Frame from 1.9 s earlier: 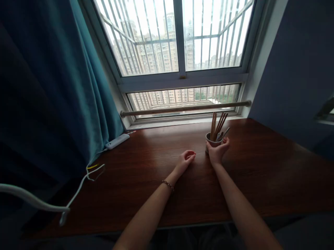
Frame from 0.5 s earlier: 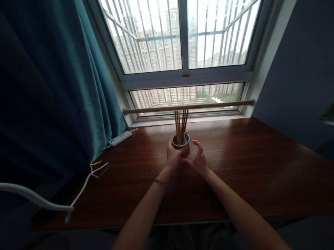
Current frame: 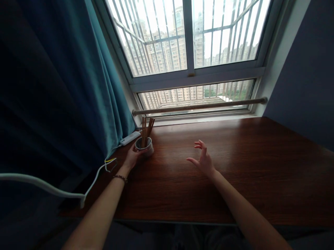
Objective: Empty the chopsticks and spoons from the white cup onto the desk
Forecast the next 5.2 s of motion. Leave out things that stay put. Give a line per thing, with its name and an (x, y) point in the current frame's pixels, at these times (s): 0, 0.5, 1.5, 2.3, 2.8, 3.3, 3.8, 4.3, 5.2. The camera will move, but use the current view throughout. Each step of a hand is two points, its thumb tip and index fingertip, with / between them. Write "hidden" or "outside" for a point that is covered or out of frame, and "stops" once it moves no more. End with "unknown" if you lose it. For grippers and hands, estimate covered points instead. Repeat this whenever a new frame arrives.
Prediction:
white cup: (145, 147) (139, 151) (128, 151) stops
bunch of wooden chopsticks: (146, 132) (142, 134) (138, 138) (136, 136) (136, 137) (147, 115) (162, 149) (150, 150) (147, 151)
left hand: (147, 149)/(142, 140) (138, 152)/(138, 145) unknown
right hand: (188, 159)/(200, 141) (189, 158)/(202, 141) (189, 159)/(196, 146) (134, 147)/(137, 134) (132, 141)/(134, 136) (153, 100)/(154, 106) (166, 134)/(167, 136) (165, 159)/(167, 159) (162, 167)/(162, 165)

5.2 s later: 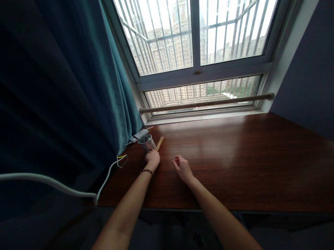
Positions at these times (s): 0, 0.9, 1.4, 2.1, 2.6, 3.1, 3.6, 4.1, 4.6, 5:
long thin metal spoon: hidden hidden hidden (140, 132) (159, 142) (165, 151) (163, 154) stops
metal soup spoon: hidden hidden hidden hidden hidden hidden (139, 135) (162, 147) (169, 148) (169, 148)
left hand: (158, 152)/(153, 153) (154, 145)/(151, 148) (148, 138)/(146, 137) (137, 125)/(137, 124) (148, 128)/(147, 129) (137, 138)/(137, 140) (134, 130)/(134, 133) (161, 133)/(159, 138) (152, 138)/(151, 141) (149, 139)/(149, 140)
right hand: (174, 161)/(174, 160) (173, 162)/(173, 161) (173, 162)/(173, 162) (168, 151)/(166, 151) (159, 146)/(158, 149) (163, 155)/(165, 156) (159, 157)/(163, 158) (166, 146)/(164, 148) (167, 152)/(167, 153) (167, 157)/(166, 157)

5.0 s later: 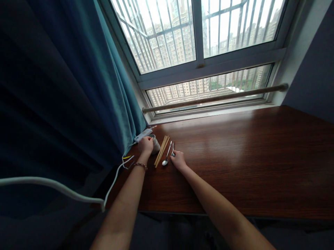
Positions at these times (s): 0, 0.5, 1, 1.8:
white ceramic spoon: hidden (148, 132) (166, 134) (175, 150)
left hand: (152, 138)/(152, 140) (144, 130)/(145, 130) (160, 125)/(161, 126) (170, 150)/(169, 148)
right hand: (171, 156)/(171, 157) (167, 160)/(169, 155) (167, 158)/(167, 151) (175, 150)/(174, 152)

